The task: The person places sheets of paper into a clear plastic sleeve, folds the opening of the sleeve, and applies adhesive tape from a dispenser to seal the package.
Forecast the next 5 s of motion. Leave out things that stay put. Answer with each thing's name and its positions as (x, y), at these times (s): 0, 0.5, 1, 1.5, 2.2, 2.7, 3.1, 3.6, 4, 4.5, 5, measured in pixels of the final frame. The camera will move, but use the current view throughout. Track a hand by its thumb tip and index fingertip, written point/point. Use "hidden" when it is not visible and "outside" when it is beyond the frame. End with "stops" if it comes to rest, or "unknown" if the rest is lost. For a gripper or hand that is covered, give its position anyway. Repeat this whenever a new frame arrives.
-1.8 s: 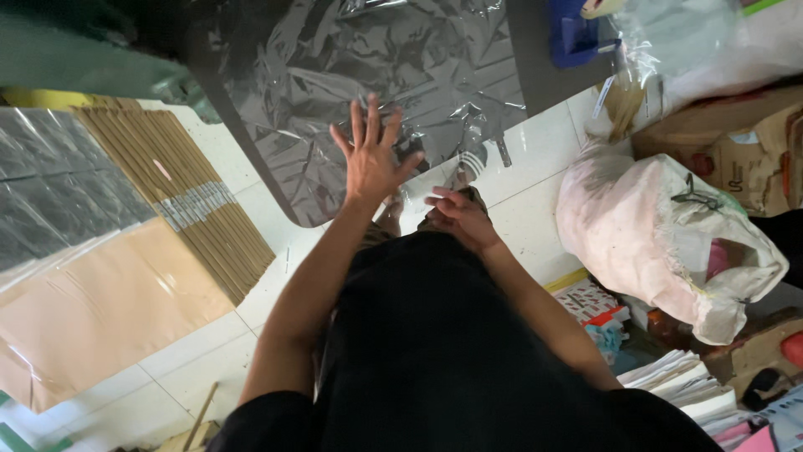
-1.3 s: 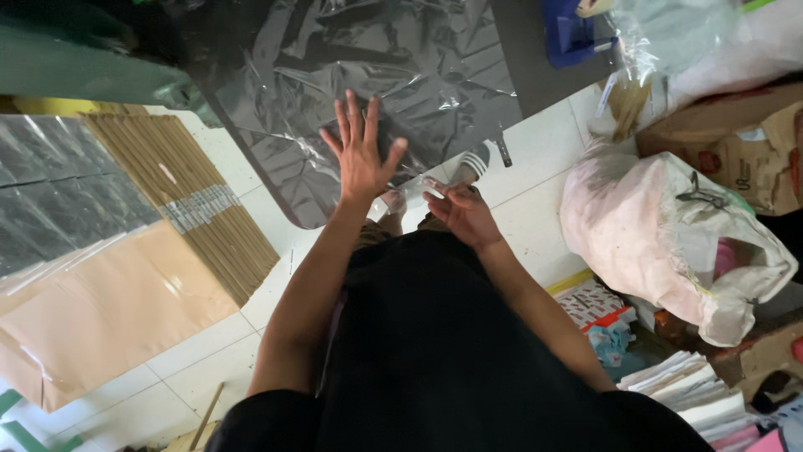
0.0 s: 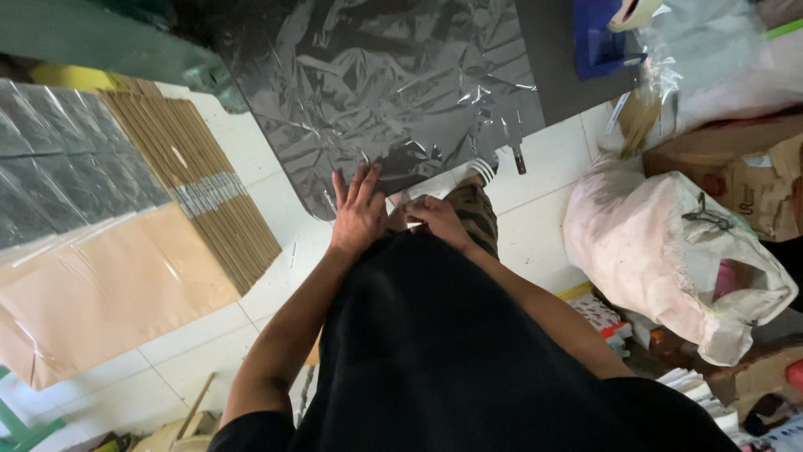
left hand: (381, 203)/(379, 206) (378, 204)/(376, 205) (372, 227)/(363, 205) (374, 236)/(365, 205) (372, 226)/(363, 206) (372, 222)/(362, 208) (369, 221)/(362, 207) (370, 218)/(362, 207) stops
right hand: (407, 209)/(408, 209) (406, 212)/(409, 209) (561, 181)/(565, 175) (535, 147)/(549, 127) (558, 136)/(574, 124) (560, 126)/(566, 125) (560, 124)/(566, 127) (565, 126)/(567, 124) (551, 138)/(564, 129) (526, 145)/(528, 149) (560, 125)/(560, 128)

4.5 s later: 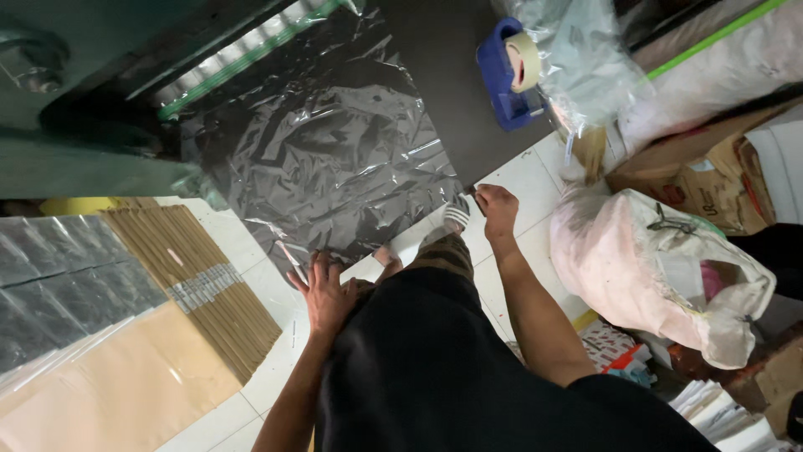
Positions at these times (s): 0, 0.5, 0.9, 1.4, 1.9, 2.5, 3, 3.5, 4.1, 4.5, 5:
left hand: (352, 282)/(339, 273) (352, 277)/(340, 270) (372, 265)/(352, 257) (384, 251)/(349, 218) (408, 318)/(376, 292) outside outside outside outside outside outside
right hand: (478, 192)/(481, 195) (504, 170)/(505, 172) (499, 172)/(491, 166) (516, 252)/(519, 249) (481, 273)/(482, 257) (386, 252)/(382, 213) outside outside outside outside outside

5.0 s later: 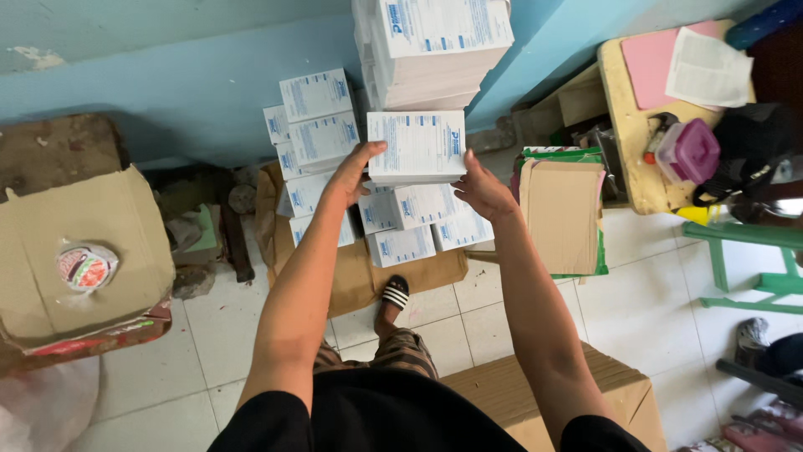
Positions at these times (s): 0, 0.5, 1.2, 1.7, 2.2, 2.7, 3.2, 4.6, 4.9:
stack of white forms with blue print: (417, 143) (375, 315) outside outside outside outside outside outside outside
stack of white forms with blue print: (417, 156) (368, 323) outside outside outside outside outside outside outside
left hand: (390, 138)/(372, 140) (352, 304)/(356, 290) outside outside outside outside outside outside outside
right hand: (472, 146)/(461, 157) (407, 348)/(411, 338) outside outside outside outside outside outside outside

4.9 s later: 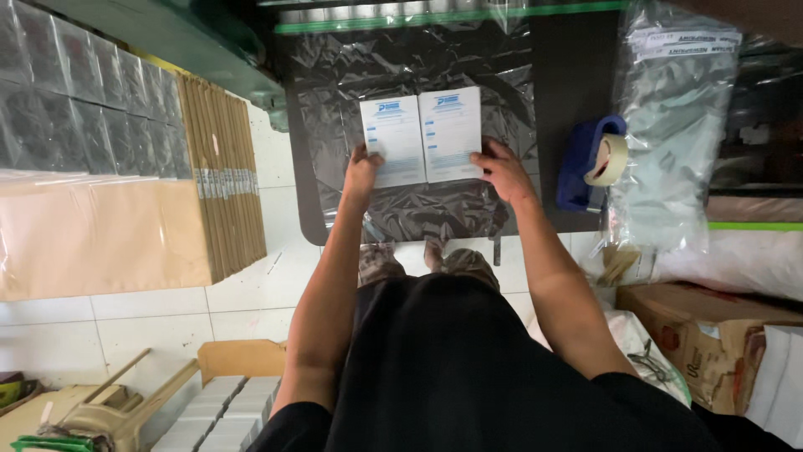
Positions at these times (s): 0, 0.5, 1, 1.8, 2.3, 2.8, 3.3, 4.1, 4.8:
left hand: (383, 163)/(373, 143) (386, 159)/(372, 147) (388, 151)/(366, 137) (386, 149)/(385, 140) (393, 150)/(379, 145) (479, 179)/(475, 180) (462, 173)/(463, 176) (366, 163)/(381, 171) (392, 172)/(374, 151)
right hand: (460, 160)/(471, 139) (464, 150)/(478, 132) (463, 139)/(478, 123) (453, 135)/(469, 120) (460, 129)/(479, 117) (440, 115)/(428, 90) (432, 111)/(433, 88) (491, 139)/(490, 144) (469, 145)/(481, 134)

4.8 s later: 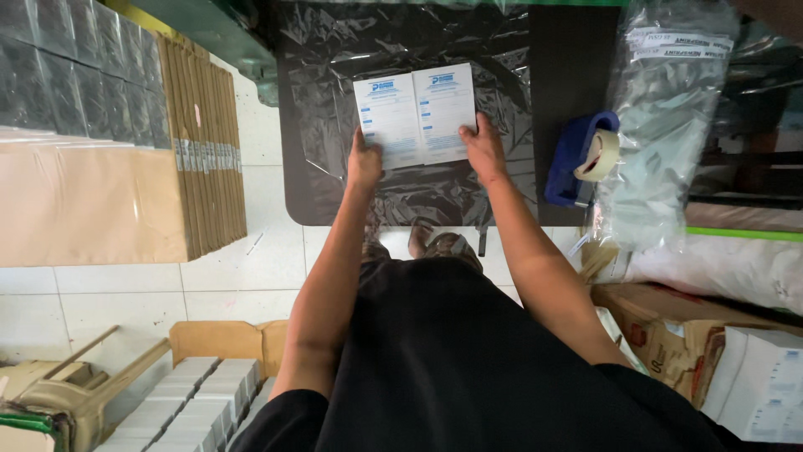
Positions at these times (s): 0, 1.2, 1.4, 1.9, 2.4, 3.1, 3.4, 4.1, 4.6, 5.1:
left hand: (378, 148)/(361, 126) (376, 141)/(355, 118) (379, 133)/(356, 114) (349, 121)/(363, 133) (333, 141)/(349, 153) (300, 221)/(294, 219) (342, 117)/(352, 125) (346, 112)/(348, 125) (377, 140)/(379, 138) (328, 226)/(299, 226)
right hand: (458, 125)/(471, 115) (451, 124)/(471, 102) (449, 119)/(469, 101) (465, 100)/(467, 105) (478, 102)/(481, 115) (531, 227)/(535, 225) (514, 101)/(515, 87) (466, 86)/(469, 108) (457, 96)/(456, 108) (523, 195)/(522, 203)

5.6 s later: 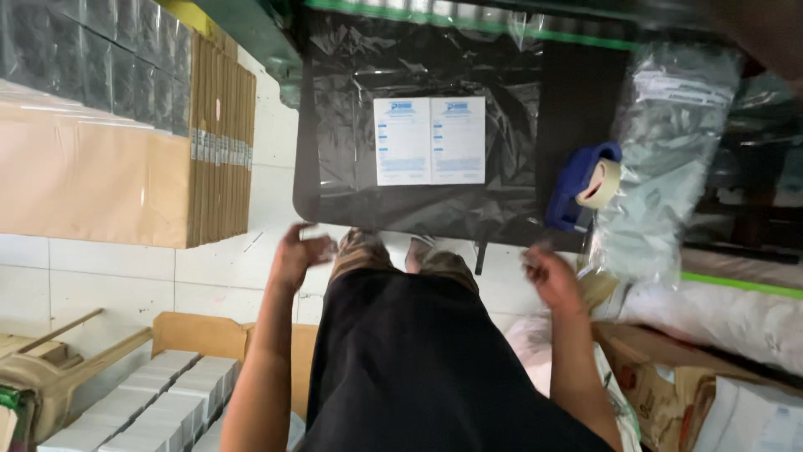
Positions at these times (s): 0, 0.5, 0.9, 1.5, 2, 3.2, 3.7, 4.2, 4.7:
clear plastic sheet: (427, 132) (427, 118) (427, 109) (431, 109) (433, 114) (434, 125) (436, 129) (416, 124) (428, 139)
left hand: (326, 235)/(315, 221) (312, 153)/(319, 161) (398, 153)/(393, 95) (366, 141)/(362, 143) (407, 131)/(392, 104) (419, 134)/(419, 126) (439, 159)/(451, 132) (445, 171)/(451, 125) (445, 169)/(450, 122)
right hand: (530, 246)/(534, 248) (449, 157)/(451, 121) (457, 145)/(467, 144) (556, 152)/(562, 136) (445, 142)/(443, 97) (446, 121)/(442, 109) (449, 106)/(442, 90) outside (470, 98)/(466, 90)

